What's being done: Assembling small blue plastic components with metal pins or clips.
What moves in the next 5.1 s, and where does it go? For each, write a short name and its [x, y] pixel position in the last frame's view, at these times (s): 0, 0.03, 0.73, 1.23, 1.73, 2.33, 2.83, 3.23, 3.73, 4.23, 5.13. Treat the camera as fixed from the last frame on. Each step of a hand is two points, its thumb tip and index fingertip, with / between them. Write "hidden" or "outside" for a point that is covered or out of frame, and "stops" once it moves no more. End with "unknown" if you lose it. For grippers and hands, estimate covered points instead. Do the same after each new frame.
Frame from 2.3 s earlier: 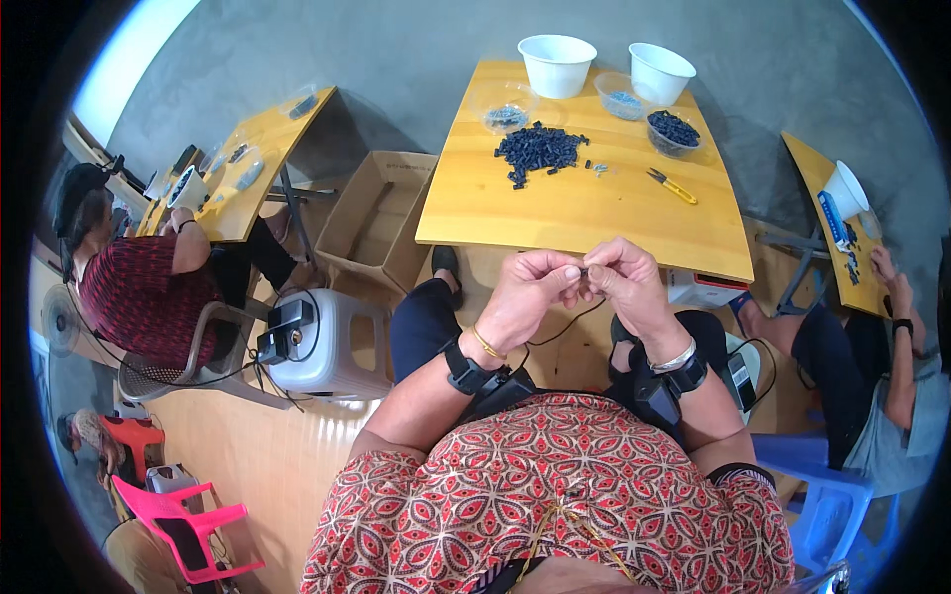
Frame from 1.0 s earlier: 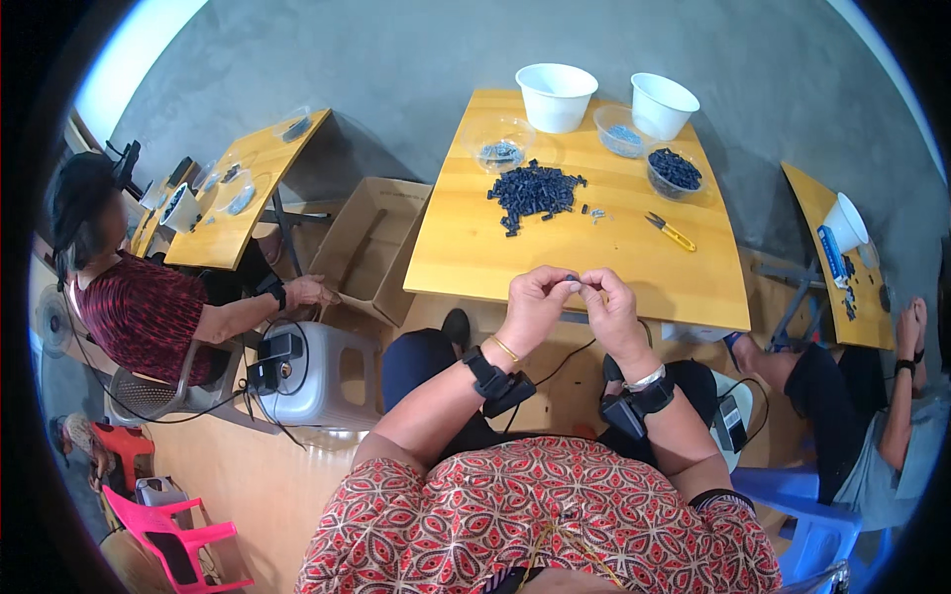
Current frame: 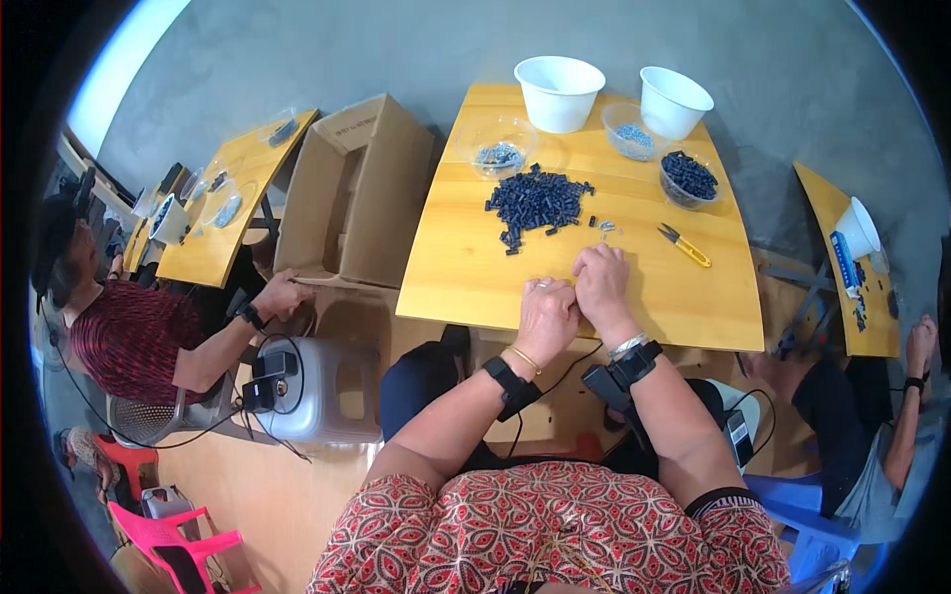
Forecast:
small dark blue plastic connector: hidden hidden hidden [572, 276] [608, 361] [614, 393] [610, 378] [613, 382] [610, 374] [599, 357] [676, 269]
left hand: [569, 305]/[570, 310] [569, 305]/[570, 310] [570, 308]/[570, 313] [577, 289]/[575, 297] [599, 360]/[608, 373] [594, 400]/[595, 405] [588, 394]/[591, 395] [588, 389]/[592, 393] [583, 377]/[590, 390] [582, 368]/[588, 369] [551, 321]/[549, 329]
right hand: [583, 270]/[577, 276] [582, 270]/[577, 277] [577, 271]/[577, 276] [608, 294]/[609, 283] [620, 377]/[627, 369] [626, 394]/[628, 391] [628, 382]/[626, 365] [615, 388]/[605, 373] [612, 384]/[593, 364] [611, 357]/[598, 346] [680, 275]/[677, 269]

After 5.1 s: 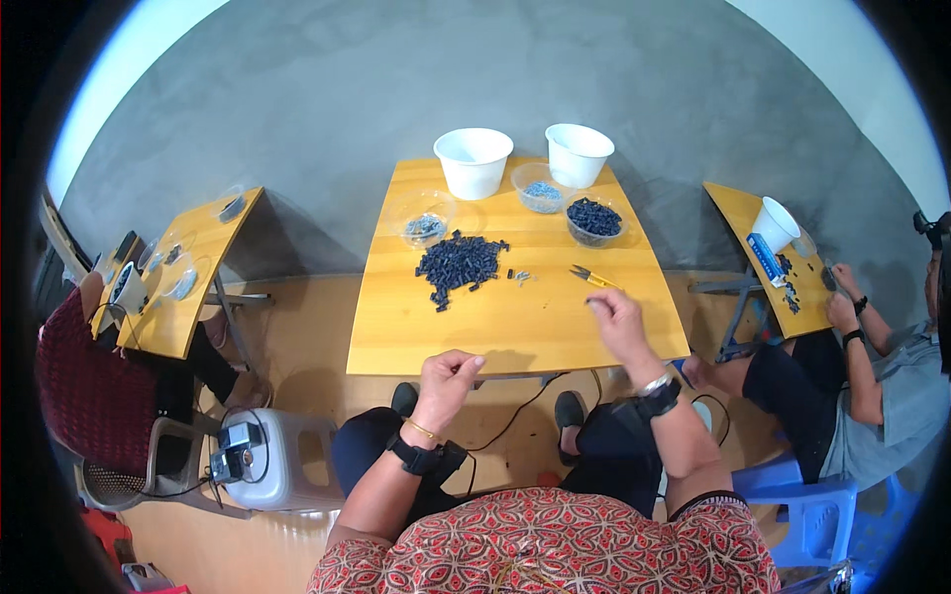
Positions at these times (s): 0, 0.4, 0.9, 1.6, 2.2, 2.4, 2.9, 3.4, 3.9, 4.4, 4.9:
small dark blue plastic connector: hidden hidden hidden hidden [480, 350] [485, 352] [480, 343] [480, 333] [491, 314] [478, 316] [481, 317]
left hand: [482, 363]/[482, 372] [473, 347]/[469, 349] [477, 352]/[476, 353] [479, 354]/[476, 353] [483, 358]/[480, 337] [487, 359]/[485, 349] [478, 349]/[477, 347] [477, 340]/[476, 337] [485, 320]/[492, 315] [471, 321]/[477, 312] [473, 325]/[476, 316]
right hand: [592, 306]/[589, 302] [616, 217]/[617, 206] [537, 280]/[535, 277] [483, 297]/[484, 296] [484, 343]/[489, 341] [490, 346]/[491, 348] [527, 287]/[526, 283] [531, 306]/[532, 304] [516, 305]/[514, 300] [496, 312]/[494, 307] [490, 315]/[489, 311]

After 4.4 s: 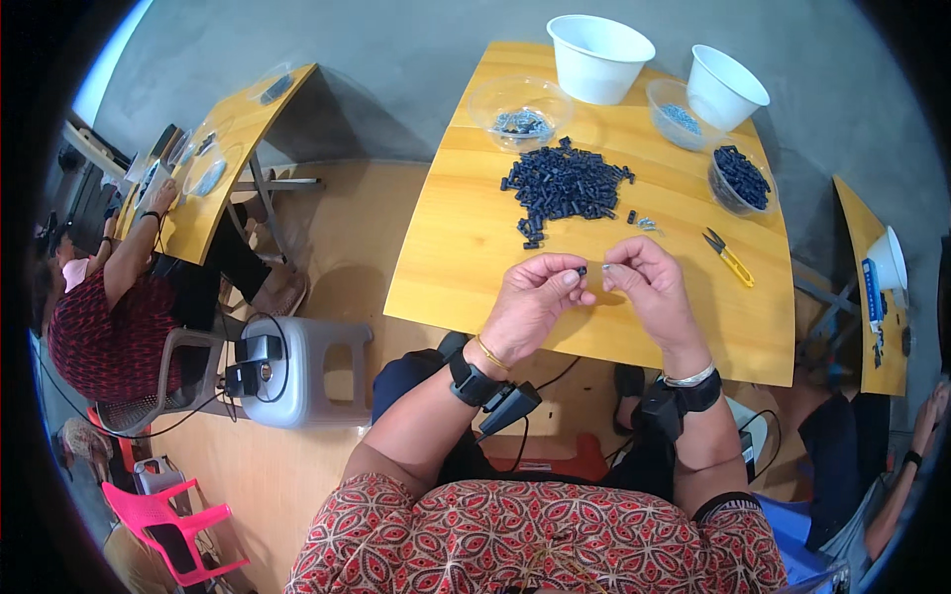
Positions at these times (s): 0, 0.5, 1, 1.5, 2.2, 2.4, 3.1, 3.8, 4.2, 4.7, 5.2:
small dark blue plastic connector: [581, 272] [586, 273] [586, 279] [581, 272] [593, 285] [599, 296] [578, 347] [551, 288] [553, 290] [543, 277] [543, 276]
left hand: [571, 276]/[581, 265] [572, 282]/[579, 271] [575, 287]/[580, 277] [570, 280]/[576, 272] [580, 290]/[584, 283] [587, 302]/[590, 294] [570, 354]/[574, 349] [544, 293]/[548, 287] [545, 295]/[548, 287] [535, 279]/[540, 276] [536, 281]/[540, 275]
right hand: [608, 272]/[607, 265] [600, 275]/[600, 271] [607, 278]/[601, 277] [603, 279]/[597, 248] [591, 295]/[588, 265] [619, 274]/[611, 264] [536, 247]/[531, 235] [561, 225]/[558, 216] [531, 222]/[531, 218] [565, 214]/[570, 219] [582, 221]/[580, 225]

